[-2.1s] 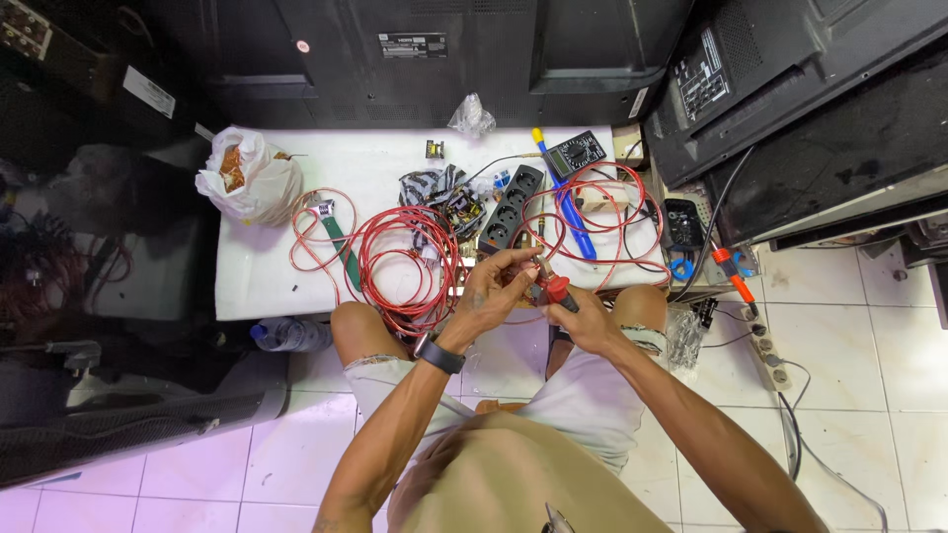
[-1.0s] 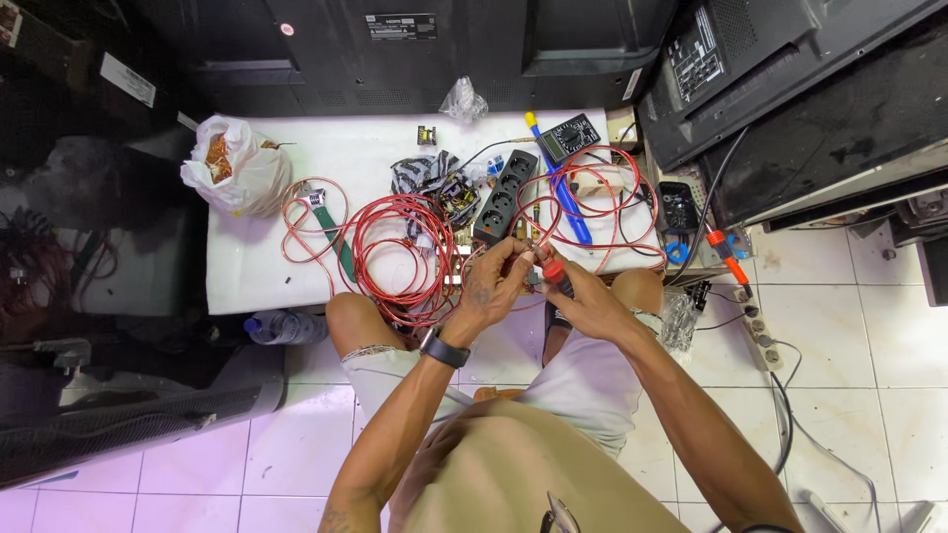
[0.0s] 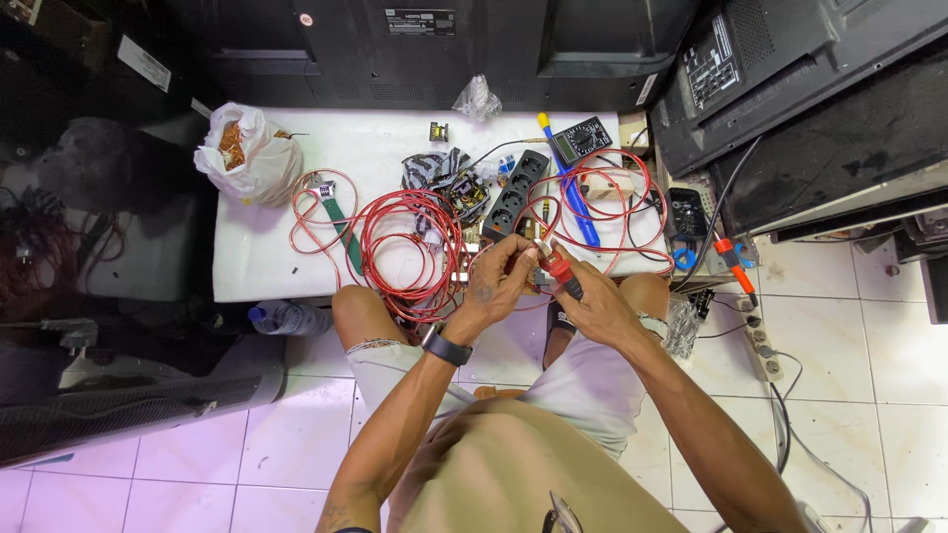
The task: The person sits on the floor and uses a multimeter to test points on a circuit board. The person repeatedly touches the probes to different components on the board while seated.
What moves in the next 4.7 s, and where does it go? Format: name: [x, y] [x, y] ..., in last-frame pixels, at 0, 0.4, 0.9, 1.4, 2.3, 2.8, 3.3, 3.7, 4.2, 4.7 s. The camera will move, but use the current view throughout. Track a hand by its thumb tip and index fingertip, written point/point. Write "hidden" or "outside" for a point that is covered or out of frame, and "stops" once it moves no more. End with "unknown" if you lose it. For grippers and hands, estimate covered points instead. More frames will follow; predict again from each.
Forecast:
red-handled cutting pliers: [560, 268] [560, 270] [553, 264] [555, 269] [559, 273] [560, 273] [547, 271] [548, 275] [548, 281] [547, 286]
left hand: [532, 249]/[539, 261] [536, 246]/[543, 259] [521, 249]/[533, 268] [527, 252]/[537, 268] [534, 260]/[531, 272] [535, 257]/[531, 269] [524, 260]/[523, 251] [528, 261]/[523, 266] [525, 262]/[529, 286] [518, 273]/[508, 288]
right hand: [552, 288]/[548, 247] [542, 282]/[560, 288] [544, 272]/[558, 272] [541, 278]/[550, 261] [547, 277]/[544, 251] [548, 272]/[555, 268] [531, 280]/[541, 275] [536, 284]/[549, 277] [533, 287]/[542, 285] [542, 292]/[552, 285]

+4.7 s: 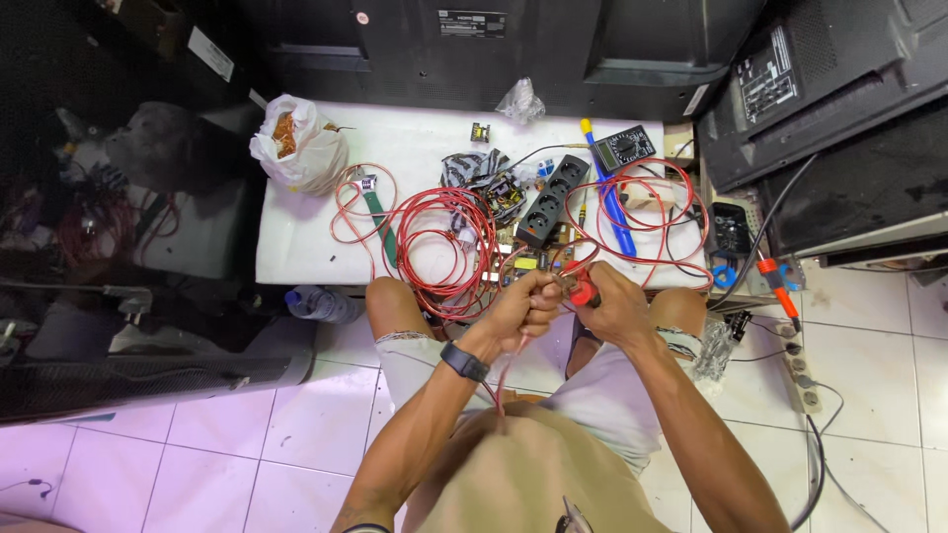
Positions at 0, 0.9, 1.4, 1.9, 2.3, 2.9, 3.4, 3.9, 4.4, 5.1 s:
red-handled cutting pliers: [582, 292] [562, 316] [576, 305] [580, 311] [578, 286] [575, 285] [574, 282] [579, 287] [568, 278] [567, 283]
left hand: [555, 275]/[544, 289] [543, 293]/[540, 311] [558, 285]/[565, 301] [557, 291]/[557, 306] [546, 269]/[557, 288] [547, 264]/[559, 276] [550, 258]/[566, 276] [549, 261]/[561, 282] [546, 254]/[538, 270] [549, 263]/[542, 257]
right hand: [576, 297]/[588, 291] [550, 326]/[564, 318] [558, 314]/[571, 313] [558, 312]/[570, 310] [572, 287]/[579, 281] [556, 293]/[565, 288] [564, 293]/[569, 272] [554, 288]/[569, 287] [555, 281]/[567, 282] [546, 291]/[558, 291]

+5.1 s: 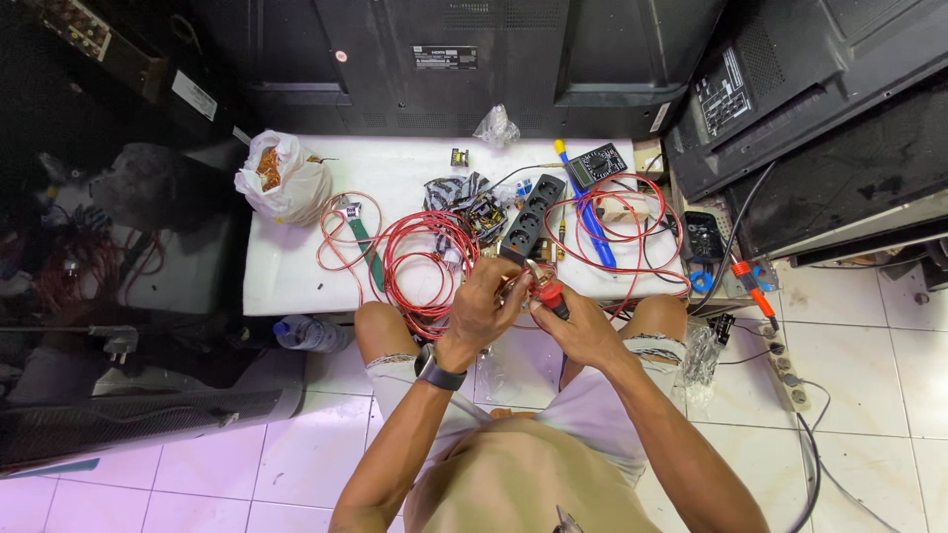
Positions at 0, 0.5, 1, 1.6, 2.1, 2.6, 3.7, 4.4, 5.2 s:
red-handled cutting pliers: [550, 295] [547, 291] [546, 295] [542, 288] [543, 288] [542, 290] [542, 295] [546, 298] [540, 249]
left hand: [530, 276]/[523, 271] [523, 277]/[525, 274] [519, 276]/[526, 294] [514, 275]/[521, 287] [515, 272]/[523, 284] [510, 268]/[519, 280] [515, 272]/[520, 285] [510, 274]/[516, 295] [308, 151]/[307, 155]
right hand: [529, 304]/[541, 303] [533, 304]/[544, 286] [523, 295]/[532, 276] [523, 303]/[540, 295] [528, 299]/[540, 293] [526, 301]/[532, 289] [526, 307]/[528, 283] [517, 306]/[528, 297] [519, 262]/[528, 256]

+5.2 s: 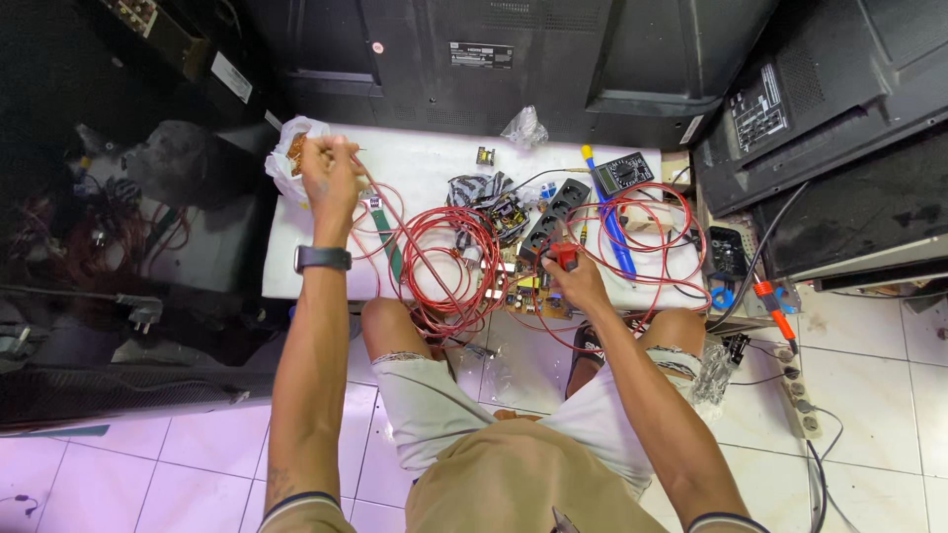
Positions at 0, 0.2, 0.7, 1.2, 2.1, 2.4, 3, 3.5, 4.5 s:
red-handled cutting pliers: [563, 252] [556, 242] [580, 252] [583, 271] [519, 289] [552, 281] [610, 256] [603, 279] [557, 304]
large coil of red wire: [447, 268] [447, 268] [445, 261] [443, 229] [430, 238] stops
left hand: [343, 138]/[341, 142] [396, 183]/[378, 165] [444, 252]/[436, 229] [489, 186]/[488, 185] [490, 200]/[493, 190] [519, 230]/[517, 215] [544, 263]/[544, 244] [527, 255]/[535, 241] [524, 243]/[534, 237]
right hand: [541, 263]/[549, 257] [535, 251]/[541, 248] [552, 260]/[555, 251] [545, 281]/[552, 263] [476, 295]/[487, 290] [511, 279]/[523, 282] [557, 259]/[575, 252] [550, 280]/[564, 276] [544, 318]/[548, 312]

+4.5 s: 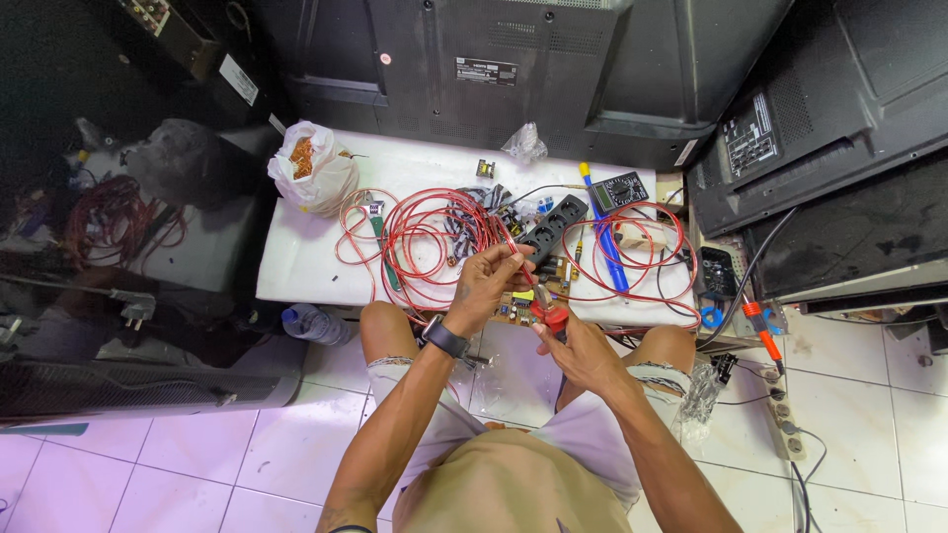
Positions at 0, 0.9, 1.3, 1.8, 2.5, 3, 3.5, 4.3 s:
right hand: [539, 329]/[543, 323] [539, 329]/[541, 321] [536, 330]/[540, 316] [535, 325]/[542, 295] [535, 328]/[541, 335] [538, 337]/[542, 328] [529, 313]/[540, 315] [531, 311]/[549, 317]

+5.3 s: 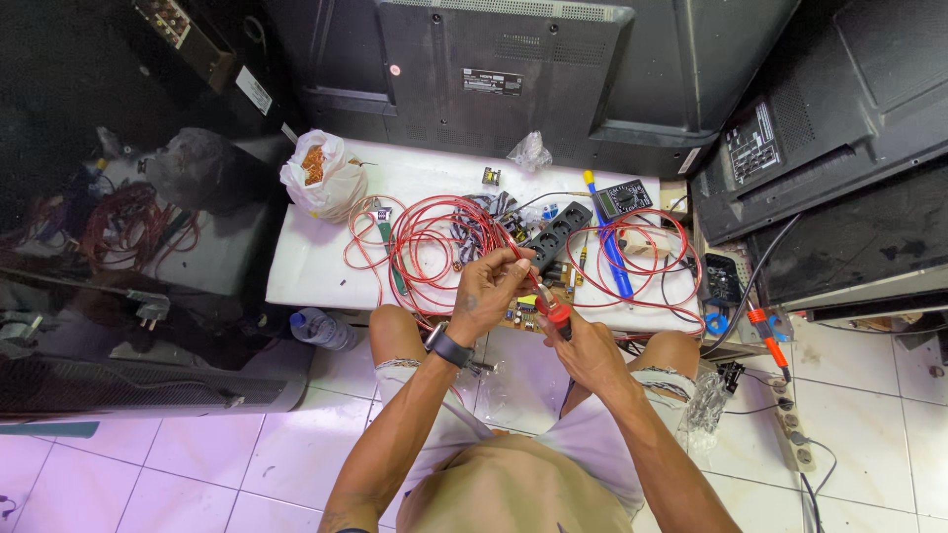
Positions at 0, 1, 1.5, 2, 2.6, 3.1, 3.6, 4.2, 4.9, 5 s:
left hand: [528, 262]/[535, 252] [524, 261]/[531, 253] [517, 260]/[526, 252] [525, 266]/[533, 257] [528, 263]/[533, 255] [531, 266]/[531, 267] stops
right hand: [538, 317]/[548, 321] [547, 330]/[552, 334] [536, 322]/[548, 333] [537, 315]/[557, 333] [548, 309]/[561, 299] [559, 310]/[570, 281] [551, 312]/[562, 267] [543, 319]/[559, 271] [559, 319]/[576, 262] [563, 319]/[579, 266]

